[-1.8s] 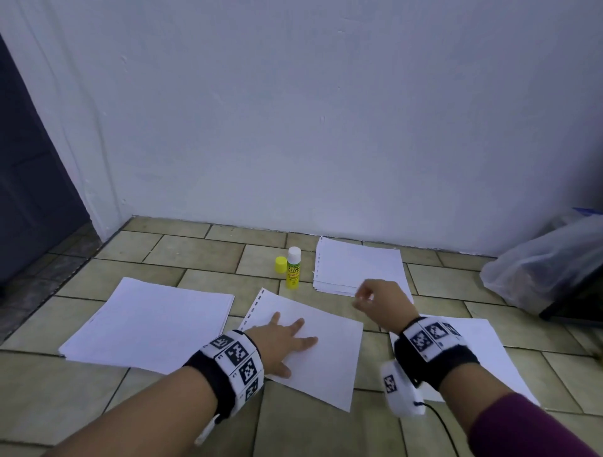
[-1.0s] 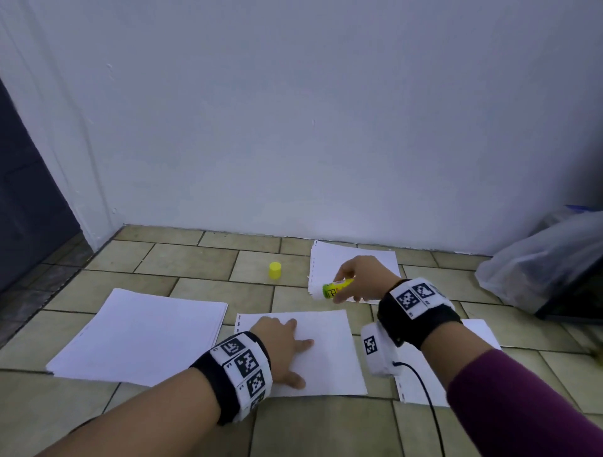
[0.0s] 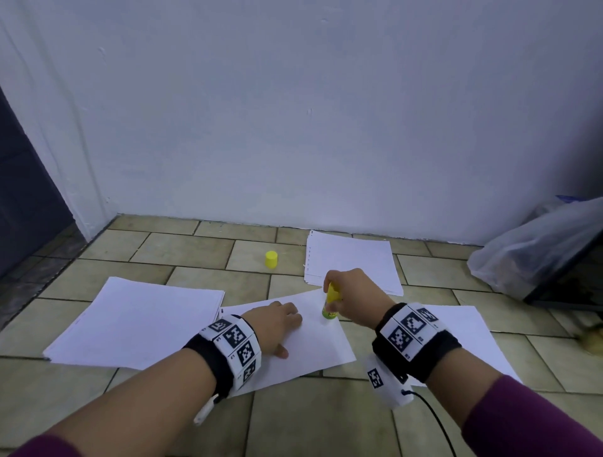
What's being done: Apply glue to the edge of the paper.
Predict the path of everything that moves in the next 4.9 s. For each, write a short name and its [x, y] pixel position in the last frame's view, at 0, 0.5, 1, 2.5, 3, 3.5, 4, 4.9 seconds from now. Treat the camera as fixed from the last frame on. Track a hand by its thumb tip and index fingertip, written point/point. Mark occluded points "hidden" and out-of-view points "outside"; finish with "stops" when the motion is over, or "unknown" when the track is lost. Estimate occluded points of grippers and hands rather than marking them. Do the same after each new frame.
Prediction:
yellow glue stick: [332, 301] [349, 299] [344, 274] [360, 313] [349, 276] [313, 274] [338, 294] [316, 284]
white perforated paper sheet: [285, 339] [284, 353] [301, 347] [303, 341] [291, 344] [288, 342] [292, 341] [308, 343]
left hand: [287, 352]/[298, 319] [272, 357]/[293, 320] [284, 360]/[290, 320] [275, 327]/[297, 312] [282, 361]/[308, 323] [285, 357]/[299, 316] [285, 357]/[299, 317] [281, 345]/[288, 312]
right hand: [327, 302]/[325, 287] [345, 314]/[346, 291] [339, 276]/[348, 262] [354, 316]/[350, 298] [350, 279]/[350, 267] [309, 279]/[310, 266] [336, 298]/[330, 283] [312, 288]/[313, 275]

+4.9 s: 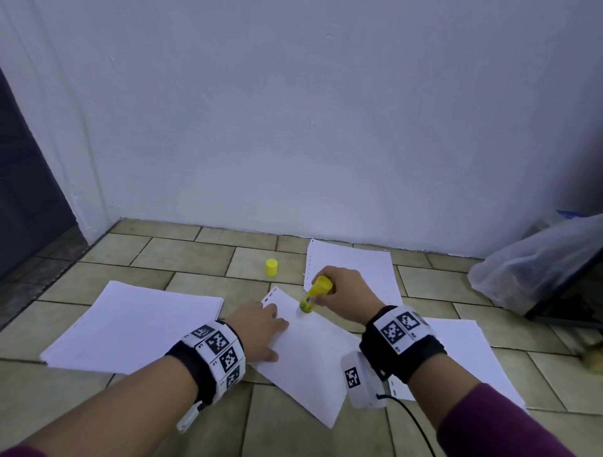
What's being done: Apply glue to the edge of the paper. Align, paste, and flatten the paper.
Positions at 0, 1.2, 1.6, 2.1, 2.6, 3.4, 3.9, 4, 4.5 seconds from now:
yellow glue stick: [316, 294] [366, 270] [305, 259] [286, 271] stops
white perforated paper sheet: [306, 353] [296, 354] [289, 335] [286, 336] [292, 337] [305, 352] [301, 376] [298, 375] [311, 347]
white perforated paper sheet: [454, 358] [454, 358] [454, 358] [454, 358] [454, 358] [431, 325] [328, 337] [327, 338] [317, 345]
left hand: [279, 355]/[287, 321] [253, 339]/[284, 324] [256, 342]/[273, 314] [257, 341]/[275, 309] [261, 338]/[276, 313] [281, 359]/[289, 326] [281, 354]/[293, 327] [275, 356]/[284, 327] [271, 375]/[267, 331]
right hand: [312, 298]/[313, 285] [374, 275]/[377, 268] [299, 268]/[305, 262] [285, 280]/[290, 261] [377, 319]/[393, 300] [422, 326]/[426, 305] [289, 342]/[303, 326] [289, 341]/[305, 323] [272, 350]/[286, 330]

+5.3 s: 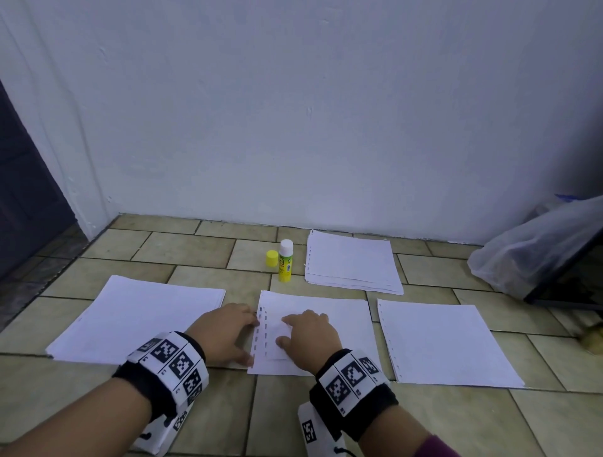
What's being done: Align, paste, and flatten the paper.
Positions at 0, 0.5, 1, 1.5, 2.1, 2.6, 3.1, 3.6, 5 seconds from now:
right hand: [279, 332]/[285, 319] [279, 332]/[284, 323] [273, 337]/[282, 323] [267, 341]/[284, 325] [275, 342]/[282, 322] [276, 345]/[284, 323] [275, 346]/[282, 322] [272, 349]/[280, 318] [323, 330]/[341, 301]

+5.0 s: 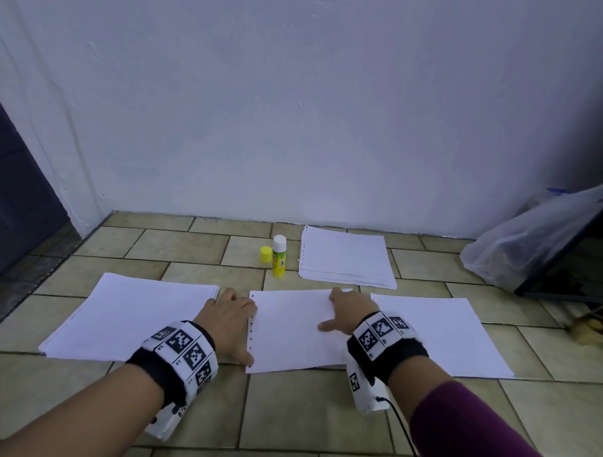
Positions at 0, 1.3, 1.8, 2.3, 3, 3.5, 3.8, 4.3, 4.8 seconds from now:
white perforated paper sheet: [303, 328] [295, 355] [300, 354] [298, 355] [291, 341] [304, 331] [302, 334] [297, 351] [307, 349]
left hand: [258, 357]/[258, 305] [273, 354]/[260, 293] [273, 354]/[259, 294] [268, 337]/[254, 300] [263, 339]/[259, 307] [272, 341]/[255, 293] [272, 342]/[251, 294] [281, 329]/[270, 298] [284, 351]/[277, 303]
right hand: [316, 324]/[334, 296] [281, 340]/[281, 304] [311, 315]/[307, 298] [316, 312]/[320, 300] [285, 326]/[275, 310] [273, 331]/[261, 294] [327, 320]/[312, 296] [316, 330]/[316, 303] [292, 336]/[283, 304]

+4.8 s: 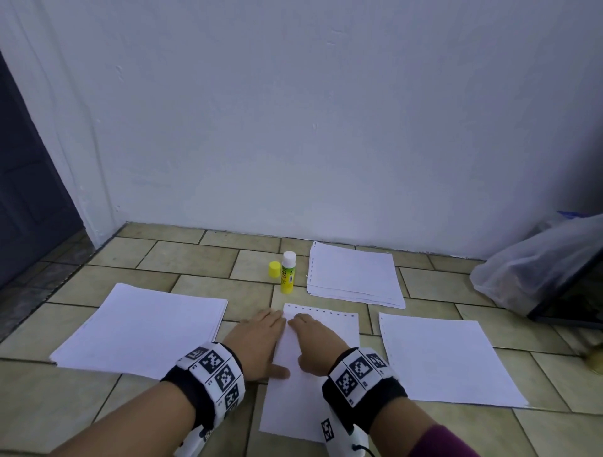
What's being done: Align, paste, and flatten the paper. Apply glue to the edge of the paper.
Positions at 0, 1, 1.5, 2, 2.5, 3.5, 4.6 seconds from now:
white perforated paper sheet: [314, 367] [305, 382] [310, 351] [309, 350] [312, 349] [360, 243] [353, 269]
left hand: [291, 369]/[285, 319] [266, 352]/[294, 328] [274, 370]/[268, 310] [275, 370]/[266, 308] [273, 368]/[267, 309] [268, 358]/[271, 306] [267, 358]/[272, 307]
right hand: [299, 353]/[290, 321] [324, 368]/[297, 327] [331, 371]/[342, 305] [329, 368]/[346, 295] [352, 369]/[340, 347] [401, 255]/[386, 244] [380, 263]/[388, 255]

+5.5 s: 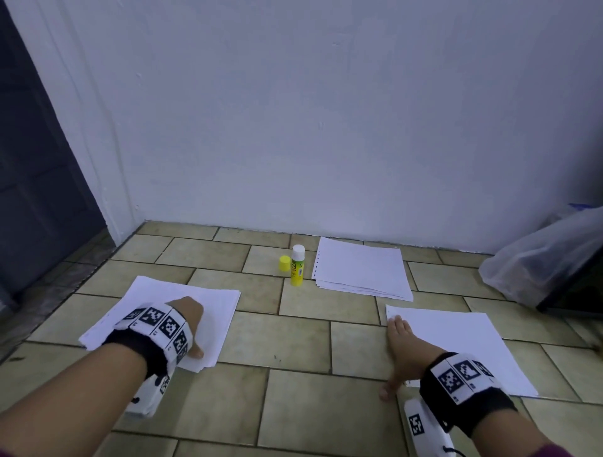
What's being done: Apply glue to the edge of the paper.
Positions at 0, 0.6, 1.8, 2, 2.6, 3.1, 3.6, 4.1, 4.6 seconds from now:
yellow glue stick: [298, 266] [298, 266] [297, 265] [300, 265] [356, 278] [342, 289] [372, 326] [358, 278] [326, 277]
white perforated paper sheet: [165, 316] [243, 303] [297, 338] [297, 339] [308, 344] [305, 345] [307, 349] [309, 352] [312, 348]
left hand: [203, 357]/[189, 331] [268, 313]/[270, 310] [290, 353]/[309, 327] [291, 352]/[310, 325] [318, 346]/[314, 314] [317, 347]/[318, 314] [300, 337]/[327, 323] [306, 351]/[308, 313] [314, 345]/[304, 300]
right hand: [375, 390]/[395, 311] [391, 332]/[390, 319] [295, 270]/[304, 253] [299, 266]/[302, 258] [352, 283]/[358, 268] [342, 293]/[339, 278] [373, 333]/[363, 319] [352, 282]/[356, 268] [322, 280]/[323, 270]

